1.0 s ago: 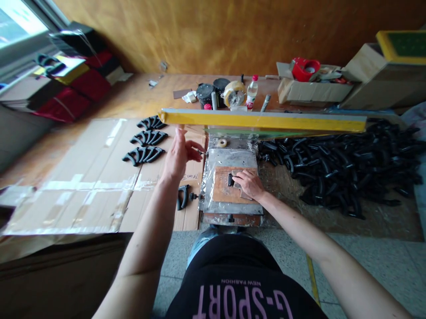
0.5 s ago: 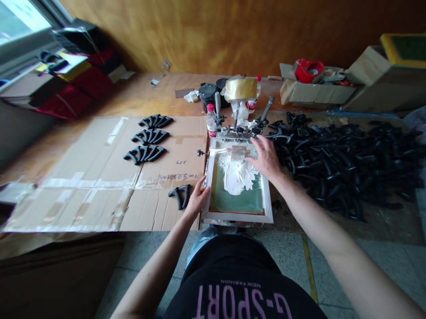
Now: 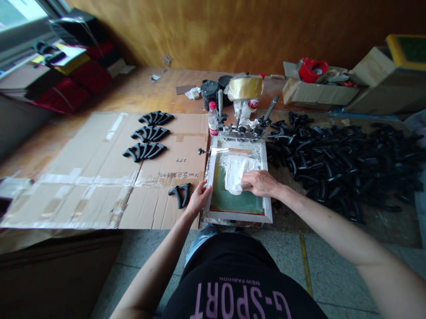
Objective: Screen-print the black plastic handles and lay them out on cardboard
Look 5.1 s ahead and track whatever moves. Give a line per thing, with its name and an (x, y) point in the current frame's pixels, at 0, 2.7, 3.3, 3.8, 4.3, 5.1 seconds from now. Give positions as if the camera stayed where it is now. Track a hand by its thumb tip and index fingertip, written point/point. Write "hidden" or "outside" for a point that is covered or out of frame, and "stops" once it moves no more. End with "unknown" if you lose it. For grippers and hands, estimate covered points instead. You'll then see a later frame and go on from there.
hinged screen-printing frame: (238, 179) (243, 180) (237, 178) (238, 180) (265, 126) (255, 129)
ink-covered squeegee: (244, 179) (243, 143) (242, 188) (241, 168) hidden hidden
black plastic handle: hidden hidden hidden hidden (242, 180) (180, 199)
left hand: (211, 187)/(210, 181) (203, 170)/(209, 170) (211, 184)/(208, 176) (211, 182)/(207, 174) (190, 128)/(204, 127) unknown
right hand: (247, 185)/(244, 188) (272, 166)/(266, 161) (248, 189)/(244, 192) (240, 175)/(235, 168) (257, 171)/(260, 170) (310, 175)/(304, 173)

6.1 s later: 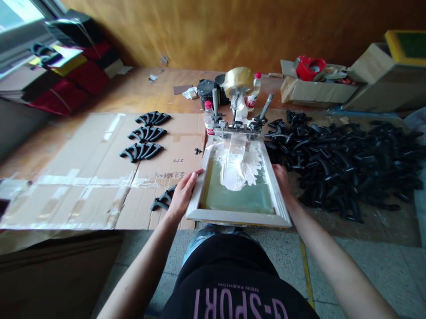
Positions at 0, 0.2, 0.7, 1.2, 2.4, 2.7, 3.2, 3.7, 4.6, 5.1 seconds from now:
hinged screen-printing frame: (237, 178) (235, 178) (234, 178) (234, 179) (252, 128) stops
ink-covered squeegee: (238, 144) (238, 144) (233, 187) (232, 171) hidden hidden hidden hidden hidden hidden
black plastic handle: (184, 191) (184, 191) (184, 191) (184, 191) (183, 189) (186, 188) (182, 186) (166, 183) (152, 172) (152, 172)
black plastic handle: (172, 191) (172, 191) (172, 191) (172, 191) (173, 195) (176, 193) (172, 188) (157, 181) (145, 171) (145, 171)
black plastic handle: (166, 198) (166, 198) (166, 198) (166, 198) (164, 201) (167, 199) (162, 190) (148, 180) (138, 171) (138, 171)
black plastic handle: (159, 205) (159, 205) (159, 205) (159, 205) (156, 208) (158, 204) (152, 192) (139, 181) (131, 172) (131, 172)
black plastic handle: hidden hidden hidden hidden (151, 216) (151, 212) (144, 197) (130, 184) hidden hidden
left hand: (197, 174)/(203, 172) (206, 187)/(202, 178) (206, 187)/(205, 182) (205, 186)/(204, 181) (161, 209)/(170, 213) (161, 208)/(167, 218) (164, 201)/(162, 195) (158, 193)/(155, 185) (185, 192)/(169, 185) unknown
right hand: (264, 171)/(256, 165) (246, 154)/(249, 140) (243, 188)/(239, 191) (235, 176)/(230, 170) (177, 205)/(179, 201) (174, 198)/(184, 196) (176, 199)/(179, 193) (177, 199)/(175, 188) (333, 191)/(332, 187) (332, 193)/(334, 196)

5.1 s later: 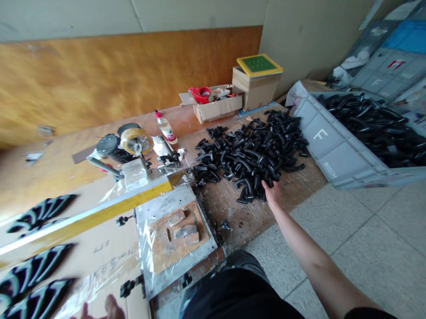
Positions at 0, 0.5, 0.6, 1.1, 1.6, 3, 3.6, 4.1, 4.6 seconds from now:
hinged screen-printing frame: (97, 215) (97, 215) (97, 215) (97, 215) (137, 253) (112, 207) (118, 196) (118, 196) (158, 240)
black plastic handle: hidden (237, 189) (238, 190) (152, 249) hidden (138, 260) (75, 308) outside outside
black plastic handle: hidden hidden hidden hidden hidden hidden (192, 204) (171, 233) hidden
right hand: (264, 181)/(269, 182) (238, 190)/(240, 190) (239, 188)/(241, 188) (178, 229)/(170, 230) (192, 186)/(190, 181) unknown

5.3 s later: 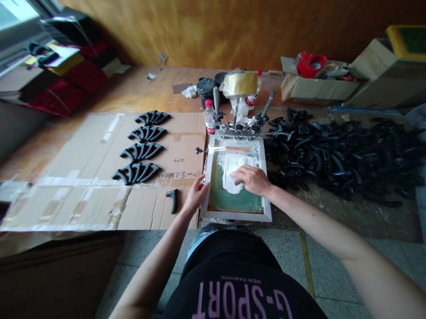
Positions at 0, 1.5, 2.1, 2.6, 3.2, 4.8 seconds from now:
hinged screen-printing frame: (236, 178) (255, 123) (255, 123) (238, 177) (236, 177) (256, 124)
ink-covered squeegee: (238, 175) hidden hidden (240, 146) (242, 181) hidden
black plastic handle: hidden (271, 170) (242, 183) hidden hidden (157, 213)
left hand: (209, 183)/(207, 177) (168, 200)/(170, 210) (182, 145)/(187, 147) (202, 181)/(205, 176) (208, 187)/(207, 181) (162, 205)/(165, 213)
right hand: (243, 182)/(237, 184) (263, 176)/(270, 171) (243, 179)/(239, 177) (271, 163)/(264, 159) (245, 186)/(242, 189) (274, 180)/(271, 183)

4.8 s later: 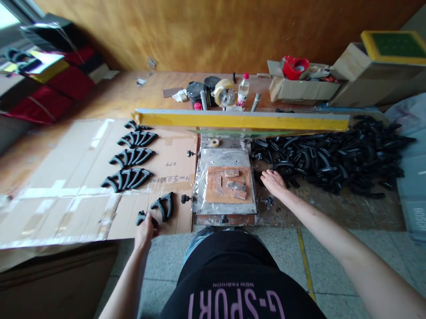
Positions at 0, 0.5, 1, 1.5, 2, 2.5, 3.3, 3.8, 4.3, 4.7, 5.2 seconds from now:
hinged screen-printing frame: (240, 125) (240, 125) (232, 176) (228, 178) (229, 179) (253, 141) (263, 126) (263, 126) (235, 175) (230, 178) (230, 178)
ink-covered squeegee: hidden hidden (233, 141) (228, 185) (228, 173) hidden hidden hidden (227, 135) (227, 167) (228, 189)
black plastic handle: (146, 219) (150, 210) stops
black plastic handle: (261, 175) (233, 183) hidden hidden hidden (224, 180) (177, 201) (143, 216) stops
black plastic handle: hidden hidden hidden hidden hidden hidden (257, 175) (225, 180) hidden hidden hidden
left hand: (153, 211)/(157, 219) (169, 167)/(173, 170) (182, 174)/(193, 171) (200, 188)/(198, 182) (199, 188)/(197, 182) (162, 135)/(183, 132) unknown
right hand: (265, 178)/(263, 181) (240, 177)/(233, 175) (261, 162)/(256, 160) (233, 185)/(230, 187) (225, 180)/(222, 174) unknown

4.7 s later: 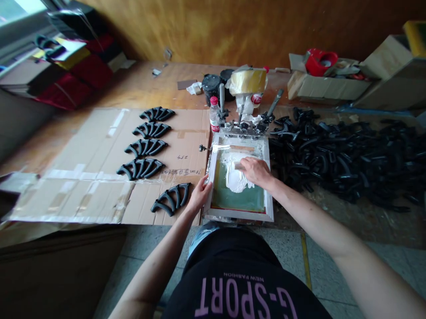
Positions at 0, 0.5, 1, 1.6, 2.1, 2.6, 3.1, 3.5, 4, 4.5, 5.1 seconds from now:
hinged screen-printing frame: (240, 176) (240, 176) (253, 160) (270, 121) (270, 121) (270, 121) (270, 121) (270, 121) (270, 121) (243, 168) (238, 178)
ink-covered squeegee: (242, 166) (241, 188) (250, 130) (250, 130) (250, 130) (250, 130) (250, 130) (250, 130) (250, 130) (250, 130) (242, 180)
black plastic handle: (185, 193) (185, 193) (185, 193) (185, 193) (185, 193) (185, 193) (183, 191) (151, 194) stops
black plastic handle: (177, 196) (177, 196) (177, 196) (177, 196) (177, 196) (177, 196) (172, 193) (142, 192) stops
black plastic handle: (169, 200) (169, 200) (169, 200) (169, 200) (169, 200) (169, 200) (161, 197) (132, 190) (133, 194) stops
black plastic handle: (161, 206) (161, 206) (161, 206) (161, 206) (161, 206) (152, 206) (148, 202) (120, 190) (124, 196) stops
black plastic handle: hidden hidden hidden (220, 192) (154, 214) (151, 211) (147, 208) (113, 194) (113, 198) stops
black plastic handle: hidden hidden hidden hidden (285, 166) (241, 179) (244, 178) (244, 178) (245, 178) hidden hidden
left hand: (212, 183)/(209, 176) (212, 183)/(211, 180) (185, 146)/(204, 146) (223, 189)/(227, 195) (162, 210)/(170, 218) (177, 207)/(169, 202) (183, 206)/(177, 199) (144, 205)/(140, 197) (169, 180)/(166, 173) (197, 158)/(206, 161) (212, 184)/(210, 179)
right hand: (242, 170)/(241, 169) (245, 188)/(239, 188) (280, 133)/(278, 134) (235, 186)/(237, 190) (280, 168)/(283, 164) (240, 181)/(236, 179) (180, 205)/(189, 200) (167, 223)/(169, 217) (228, 195)/(225, 179) unknown

